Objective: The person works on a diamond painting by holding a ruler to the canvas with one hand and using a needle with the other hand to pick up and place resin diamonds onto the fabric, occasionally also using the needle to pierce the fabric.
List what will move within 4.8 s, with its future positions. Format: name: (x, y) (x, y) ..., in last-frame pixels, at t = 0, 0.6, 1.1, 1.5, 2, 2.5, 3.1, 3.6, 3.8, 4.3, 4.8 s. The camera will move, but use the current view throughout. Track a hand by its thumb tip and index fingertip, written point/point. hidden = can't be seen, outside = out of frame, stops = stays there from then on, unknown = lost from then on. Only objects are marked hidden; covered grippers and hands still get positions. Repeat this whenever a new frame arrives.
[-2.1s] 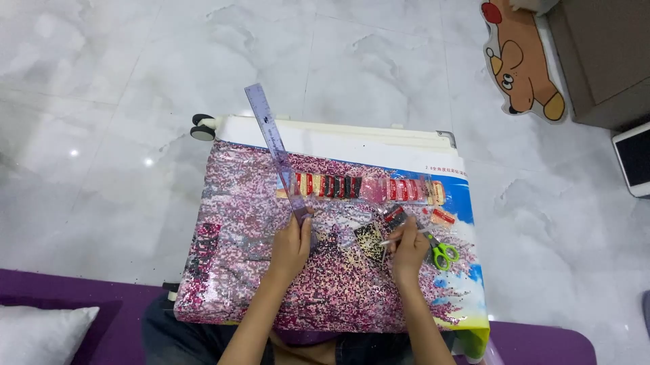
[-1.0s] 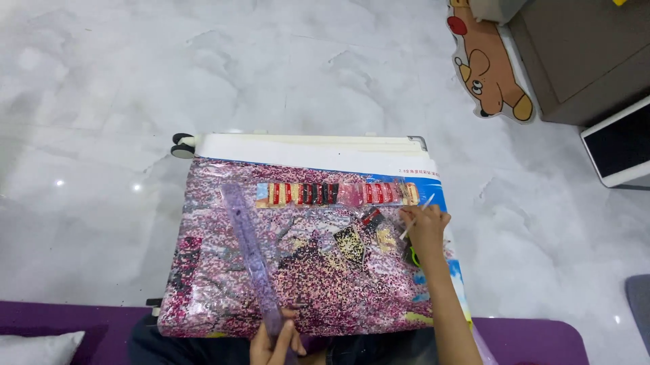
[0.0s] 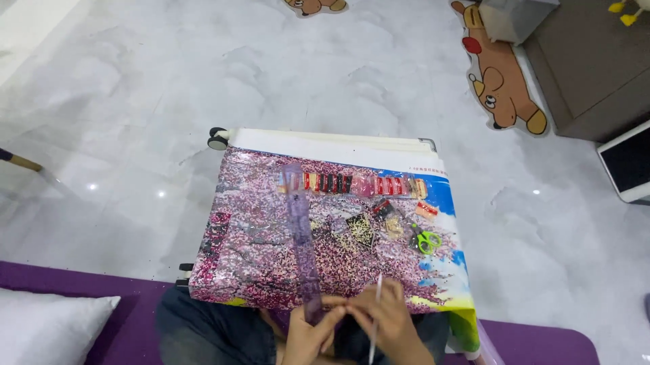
translucent purple ruler: (303, 243) (233, 285) (217, 284) (247, 264) (257, 254) (257, 270) (233, 326) (339, 173) (395, 148) (379, 152) (297, 240)
thin white needle pen: (376, 317) (325, 244) (408, 212) (389, 263) (357, 344) (352, 347) (347, 337) (416, 331) (442, 354) (447, 342) (367, 321)
left hand: (339, 312)/(343, 306) (273, 339)/(281, 340) (261, 332)/(269, 328) (293, 320)/(298, 314) (334, 333)/(333, 324) (338, 343)/(339, 334) (339, 338)/(336, 330) (376, 236)/(377, 242) (394, 203)/(393, 203) (398, 197)/(402, 197) (341, 329)/(351, 319)
right hand: (349, 310)/(352, 303) (303, 252)/(317, 218) (411, 208)/(401, 194) (471, 215)/(444, 192) outside/(369, 350) (364, 361)/(349, 358) (351, 349)/(330, 338) (429, 316)/(414, 320) (448, 335)/(436, 337) (453, 325)/(436, 326) (384, 293)/(369, 317)

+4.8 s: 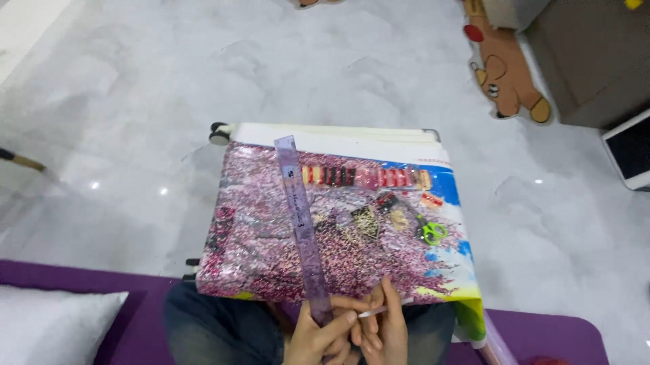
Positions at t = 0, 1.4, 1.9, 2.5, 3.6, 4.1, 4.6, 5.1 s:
translucent purple ruler: (304, 231) (303, 244) (305, 245) (282, 180) (252, 188) (232, 195) (231, 194) (228, 184)
thin white needle pen: (376, 311) (378, 319) (389, 318) (426, 321) (398, 215) (393, 209) (390, 209) (387, 202)
left hand: (350, 319)/(360, 309) (354, 342)/(361, 333) (349, 346)/(354, 339) (322, 228)/(325, 226) (303, 210)/(313, 210) (304, 210)/(309, 207) (303, 210)/(309, 206) (296, 195)/(304, 196)
right hand: (392, 283)/(378, 307) (377, 292)/(373, 323) (386, 293)/(370, 327) (430, 299)/(415, 316) (372, 201)/(378, 217) (380, 196)/(378, 220) (377, 198)/(376, 221) (372, 187)/(365, 201)

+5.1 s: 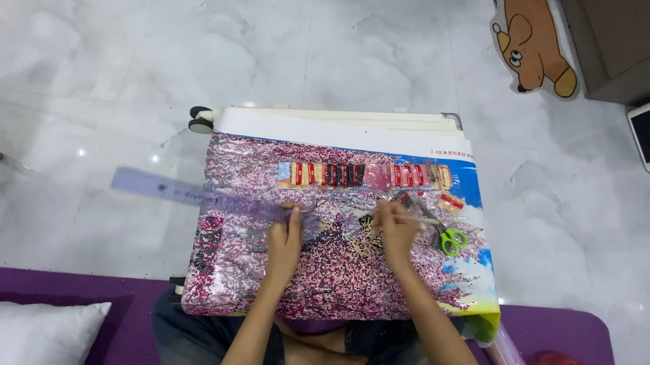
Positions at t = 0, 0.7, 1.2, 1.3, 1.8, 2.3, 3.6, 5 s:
translucent purple ruler: (215, 200) (266, 185) (265, 183) (267, 181) (256, 183) (254, 188) (253, 200) (255, 187)
thin white needle pen: (401, 216) (353, 206) (353, 205) (354, 205) (392, 219) (409, 219) (370, 208) (360, 208)
left hand: (296, 210)/(305, 210) (317, 213)/(319, 214) (317, 213)/(319, 213) (317, 213)/(319, 213) (314, 211)/(320, 214) (314, 213)/(320, 218) (319, 213)/(320, 210) (315, 209)/(319, 208)
right hand: (384, 199)/(375, 213) (341, 197)/(335, 220) (343, 196)/(336, 217) (342, 198)/(336, 218) (381, 204)/(371, 215) (395, 210)/(385, 227) (348, 197)/(344, 215) (347, 201)/(341, 212)

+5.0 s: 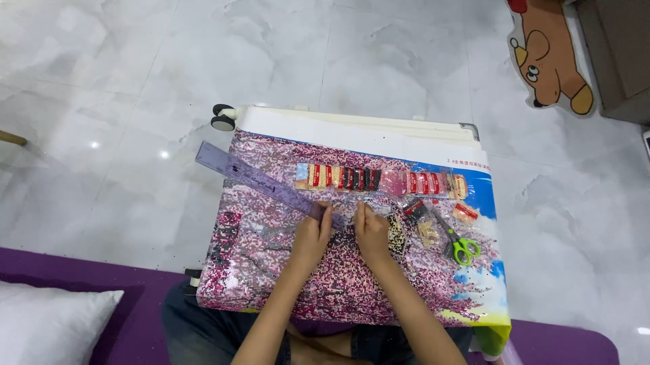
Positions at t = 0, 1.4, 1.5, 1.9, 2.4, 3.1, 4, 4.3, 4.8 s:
translucent purple ruler: (271, 188) (276, 183) (276, 183) (274, 184) (277, 184) (274, 184) (277, 183) (277, 183) (269, 166)
thin white needle pen: (373, 213) (367, 212) (367, 212) (370, 211) (365, 208) (373, 206) (363, 209) (362, 209) (407, 225)
left hand: (329, 211)/(333, 211) (328, 212)/(332, 212) (329, 212)/(333, 211) (330, 213)/(333, 212) (330, 212)/(332, 211) (329, 211)/(332, 211) (330, 212)/(332, 210) (330, 211)/(332, 209) (310, 209)/(318, 229)
right hand: (360, 206)/(354, 217) (354, 204)/(350, 223) (353, 205)/(349, 222) (360, 202)/(354, 218) (354, 200)/(351, 219) (362, 200)/(353, 219) (352, 202)/(349, 221) (350, 201)/(348, 220) (418, 209)/(394, 219)

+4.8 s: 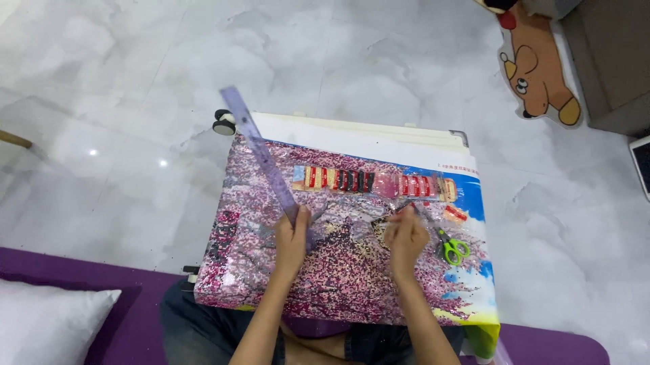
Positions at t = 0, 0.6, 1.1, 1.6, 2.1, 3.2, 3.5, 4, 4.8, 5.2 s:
translucent purple ruler: (268, 166) (352, 198) (348, 193) (278, 188) (253, 182) (288, 165) (292, 166) (289, 164) (259, 171) (259, 169)
thin white needle pen: (400, 224) (423, 236) (412, 231) (414, 230) (421, 230) (361, 209) (359, 211) (352, 212) (416, 229) (421, 229)
left hand: (307, 208)/(314, 227) (337, 249)/(336, 230) (333, 247)/(339, 222) (316, 228)/(320, 210) (305, 216)/(318, 220) (332, 204)/(329, 222) (332, 205)/(330, 217) (332, 206)/(331, 219) (312, 195)/(318, 201) (318, 196)/(323, 204)
right hand: (410, 209)/(388, 219) (421, 223)/(404, 231) (397, 220)/(390, 237) (402, 218)/(392, 229) (413, 217)/(398, 235) (352, 200)/(342, 219) (350, 200)/(341, 219) (342, 206)/(339, 217) (408, 218)/(396, 235) (414, 216)/(399, 234)

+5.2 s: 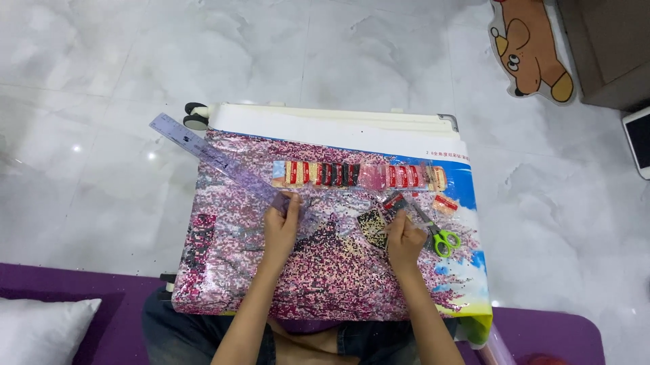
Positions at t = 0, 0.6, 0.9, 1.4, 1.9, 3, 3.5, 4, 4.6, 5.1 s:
translucent purple ruler: (232, 170) (259, 162) (268, 159) (267, 156) (268, 156) (322, 162) (321, 161) (307, 155) (324, 176) (312, 172)
thin white needle pen: (407, 224) (342, 203) (343, 203) (339, 204) (337, 204) (417, 227) (403, 220) (404, 224) (404, 217) (405, 217)
left hand: (296, 196)/(303, 204) (308, 203)/(310, 208) (309, 202)/(311, 212) (309, 201)/(309, 209) (308, 201)/(308, 208) (321, 226)/(307, 214) (321, 225)/(305, 214) (311, 200)/(318, 208) (362, 219)/(367, 217) (352, 208)/(357, 205)
right hand: (400, 211)/(386, 230) (331, 195)/(325, 215) (334, 194)/(328, 214) (327, 196)/(323, 216) (324, 197)/(321, 218) (426, 213)/(402, 228) (394, 208)/(380, 227) (400, 207)/(381, 224) stops

